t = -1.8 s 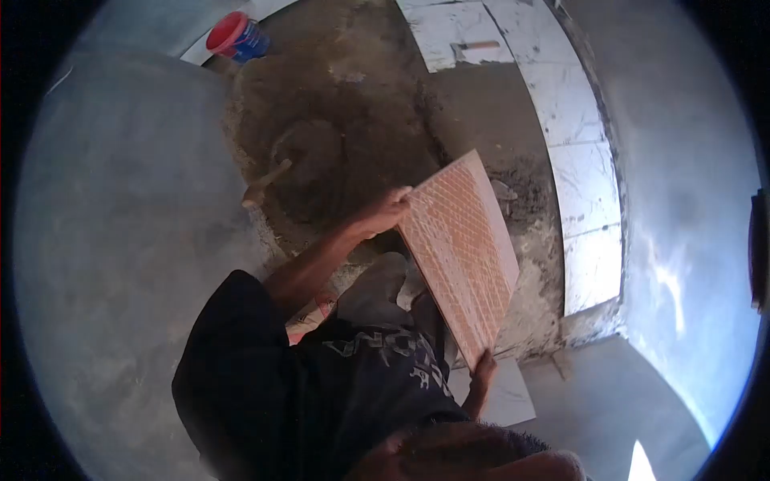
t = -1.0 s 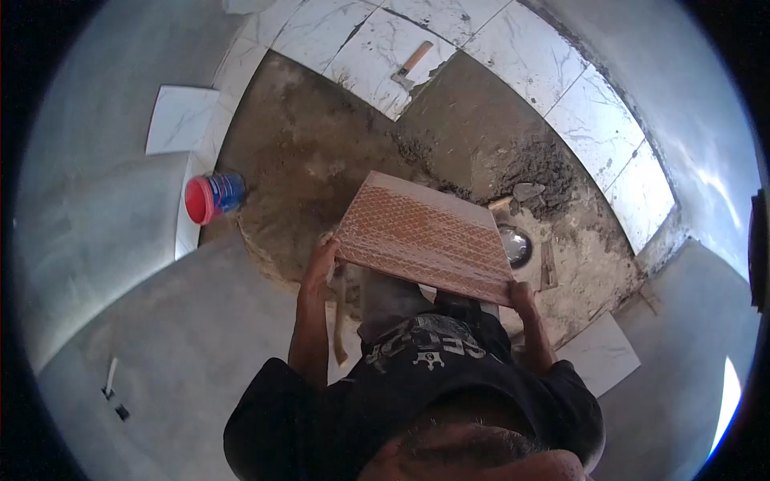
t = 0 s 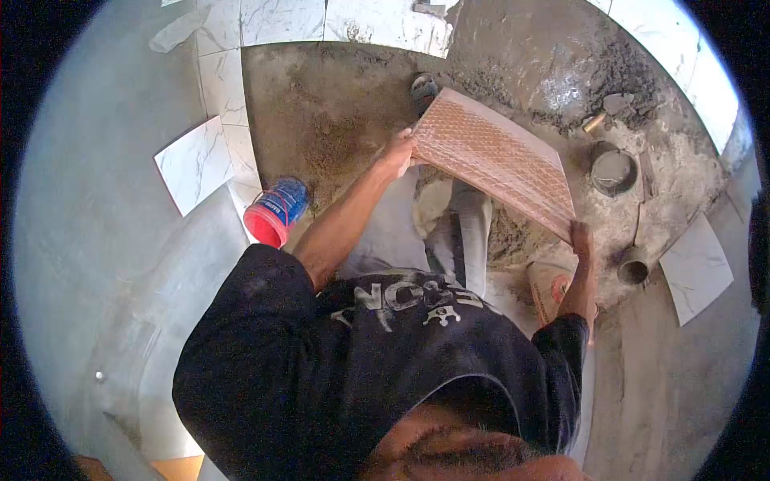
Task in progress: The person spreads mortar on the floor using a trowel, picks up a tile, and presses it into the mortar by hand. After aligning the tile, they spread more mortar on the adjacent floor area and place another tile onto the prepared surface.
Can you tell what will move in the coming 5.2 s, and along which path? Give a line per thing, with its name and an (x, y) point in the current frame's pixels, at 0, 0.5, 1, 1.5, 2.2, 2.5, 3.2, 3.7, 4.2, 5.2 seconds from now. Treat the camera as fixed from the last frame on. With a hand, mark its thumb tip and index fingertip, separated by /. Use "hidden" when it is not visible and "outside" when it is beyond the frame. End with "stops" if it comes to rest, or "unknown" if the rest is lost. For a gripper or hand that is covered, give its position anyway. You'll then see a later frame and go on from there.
white marble-pattern floor tile: (496, 160) (485, 150) (480, 147) (464, 135) (459, 113) (459, 108) (466, 138) (531, 182) (558, 203) (534, 167)
left hand: (419, 136)/(422, 131) (419, 136)/(421, 131) (419, 140)/(418, 137) (425, 146)/(416, 133) (393, 113)/(400, 107) (409, 134)/(415, 133) (432, 103)/(441, 113) (524, 186)/(516, 175) (560, 221)/(559, 224) (553, 199)/(554, 204)
right hand: (571, 227)/(570, 227) (561, 209)/(565, 209) (570, 208)/(570, 213) (533, 188)/(537, 184) (501, 151)/(496, 133) (497, 138)/(492, 122) (509, 193)/(495, 167) (572, 260)/(580, 250) (590, 279)/(598, 273) (545, 212)/(552, 193)

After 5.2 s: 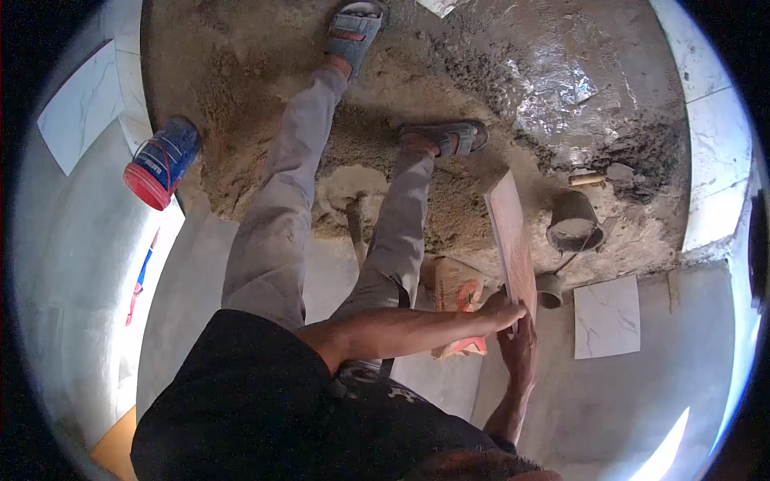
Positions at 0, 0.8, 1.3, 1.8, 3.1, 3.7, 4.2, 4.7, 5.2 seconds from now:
white marble-pattern floor tile: (513, 247) (500, 245) (490, 237) (491, 237) (561, 281) (534, 233) (495, 164) (446, 48) (504, 38)
left hand: (521, 307)/(517, 303) (440, 164)/(446, 166) (417, 142)/(415, 146) (412, 140)/(406, 145) (467, 283)/(494, 254) (486, 231)/(507, 206) (421, 137)/(446, 100) outside unknown
right hand: (506, 323)/(523, 300) (482, 332)/(481, 311) (501, 305)/(511, 285) (574, 314)/(564, 303) (588, 364)/(564, 354) (568, 251)/(569, 223) (560, 199)/(552, 178) (516, 122)/(503, 101) (611, 165)/(594, 153)

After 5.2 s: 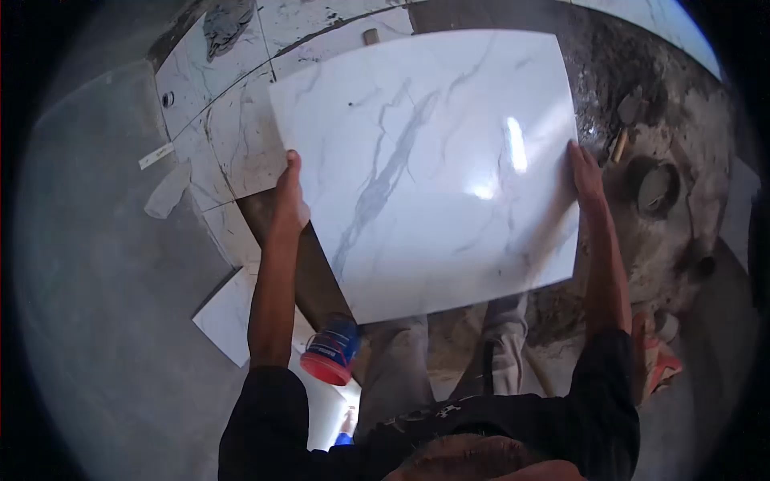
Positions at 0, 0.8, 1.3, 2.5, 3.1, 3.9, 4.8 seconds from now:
white marble-pattern floor tile: (433, 174) (541, 284) (541, 307) (556, 321) (549, 289) (551, 286) (542, 277)
left hand: (291, 150)/(311, 150) (434, 274)/(441, 255) (453, 307)/(451, 279) (463, 233)/(436, 210) (491, 293)/(481, 270) (493, 296)/(487, 273) (480, 295)/(476, 276)
right hand: (576, 141)/(570, 144) (638, 264)/(633, 262) (646, 307)/(640, 299) (595, 401)/(605, 377) (577, 348)/(586, 330) (571, 332)/(578, 320) (627, 323)/(626, 315)

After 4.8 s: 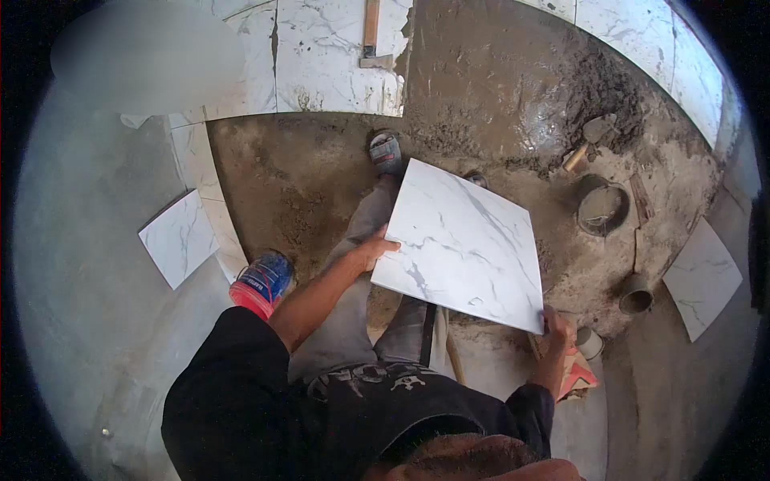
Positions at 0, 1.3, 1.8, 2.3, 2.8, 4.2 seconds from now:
white marble-pattern floor tile: (463, 245) (497, 67) (492, 59) (489, 56) (490, 58) (487, 63)
left hand: (399, 244)/(401, 228) (407, 80)/(407, 76) (404, 78)/(404, 73) (403, 76)/(403, 71) (405, 76)/(403, 72) (393, 63)/(395, 65)
right hand: (542, 314)/(543, 307) (580, 137)/(573, 145) (561, 130)/(556, 136) (561, 127)/(555, 135) (560, 130)/(554, 136) (582, 139)/(587, 134)

